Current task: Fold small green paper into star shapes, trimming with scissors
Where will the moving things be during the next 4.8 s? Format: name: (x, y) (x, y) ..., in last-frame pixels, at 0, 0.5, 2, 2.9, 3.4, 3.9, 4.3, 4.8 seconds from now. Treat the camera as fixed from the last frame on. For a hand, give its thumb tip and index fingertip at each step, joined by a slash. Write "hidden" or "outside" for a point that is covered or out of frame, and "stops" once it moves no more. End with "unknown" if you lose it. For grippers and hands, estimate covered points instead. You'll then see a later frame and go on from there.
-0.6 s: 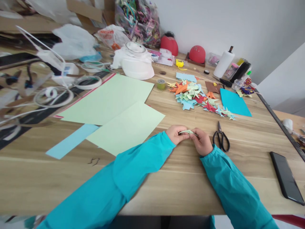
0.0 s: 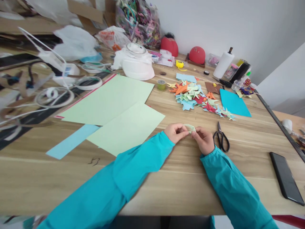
small green paper star: (190, 128) (191, 130) (187, 132) (185, 127) (186, 130) (188, 125) (188, 120) (189, 122)
left hand: (191, 133)/(186, 135) (193, 136)/(192, 130) (190, 134)/(186, 138) (188, 128)/(184, 132) (190, 131)/(191, 132) (192, 126)/(186, 125) (192, 120)/(185, 121) (194, 125)/(189, 124)
right hand: (192, 132)/(192, 135) (189, 135)/(188, 137) (191, 135)/(191, 135) (195, 134)/(193, 133) (194, 129)/(193, 134) (196, 127)/(193, 132) (197, 124)/(196, 129) (199, 124)/(196, 124)

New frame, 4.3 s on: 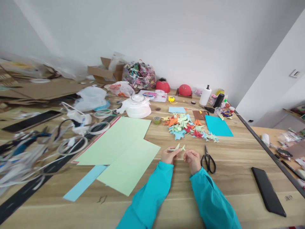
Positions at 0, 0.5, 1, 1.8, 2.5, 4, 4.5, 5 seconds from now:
right hand: (186, 151)/(186, 156) (188, 151)/(186, 152) (184, 155)/(184, 153) (183, 156)/(186, 156) (182, 157)/(184, 155) (187, 151)/(187, 153) (187, 151)/(187, 153) (189, 151)/(189, 146)

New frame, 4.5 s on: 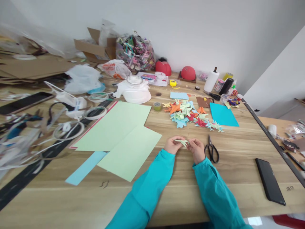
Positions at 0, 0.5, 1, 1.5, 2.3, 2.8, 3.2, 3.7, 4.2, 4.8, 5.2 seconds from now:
right hand: (190, 140)/(190, 142) (191, 140)/(192, 135) (187, 143)/(186, 140) (187, 142)/(186, 140) (187, 142)/(186, 141) (186, 143)/(186, 141) (186, 143)/(186, 142) (186, 142)/(187, 142) (186, 143)/(187, 140) (192, 139)/(191, 146) (195, 137)/(191, 144)

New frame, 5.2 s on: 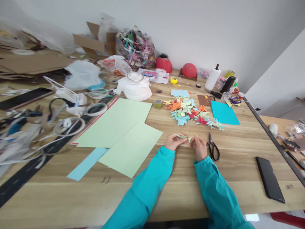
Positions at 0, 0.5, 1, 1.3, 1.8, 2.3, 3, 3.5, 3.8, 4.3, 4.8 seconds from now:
small green paper star: (183, 137) (183, 136) (184, 136) (185, 135) (189, 136) (192, 137) (190, 139) (191, 139) (191, 139) (192, 140) (189, 136)
left hand: (187, 140)/(184, 137) (185, 137)/(182, 135) (186, 138)/(184, 136) (185, 136)/(184, 136) (188, 139)/(189, 139) (188, 139)/(190, 142) (190, 141)/(188, 143) (190, 142)/(188, 146) (190, 142)/(189, 146) (192, 145)/(191, 148) (188, 139)/(189, 140)
right hand: (196, 135)/(192, 141) (190, 138)/(189, 147) (188, 141)/(188, 138) (186, 141)/(188, 137) (191, 137)/(189, 141) (192, 138)/(192, 141) (189, 140)/(190, 144) (190, 140)/(192, 145) (189, 140)/(189, 141) (190, 141)/(191, 143) (192, 138)/(191, 137)

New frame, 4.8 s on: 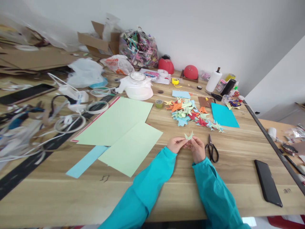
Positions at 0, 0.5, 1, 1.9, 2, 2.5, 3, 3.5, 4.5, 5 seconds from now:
black scissors: (212, 148) (212, 148) (212, 148) (212, 148) (212, 148) (212, 148) (212, 148) (212, 148) (208, 145) (199, 158)
left hand: (188, 140)/(189, 141) (186, 138)/(189, 137) (188, 141)/(187, 135) (189, 141)/(188, 138) stops
right hand: (192, 139)/(191, 138) (193, 139)/(192, 139) (192, 139)/(191, 139) (189, 142)/(189, 138) (189, 141)/(189, 138) (189, 142)/(188, 140) (190, 144)/(186, 141) (191, 145)/(187, 140) (210, 149)/(208, 145) (202, 158)/(197, 150)

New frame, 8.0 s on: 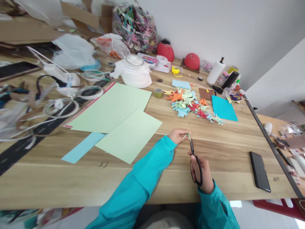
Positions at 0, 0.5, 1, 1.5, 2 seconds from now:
right hand: (192, 156)/(187, 154) (192, 156)/(186, 155) (191, 156)/(186, 157) (191, 156)/(186, 161) (192, 155)/(187, 164)

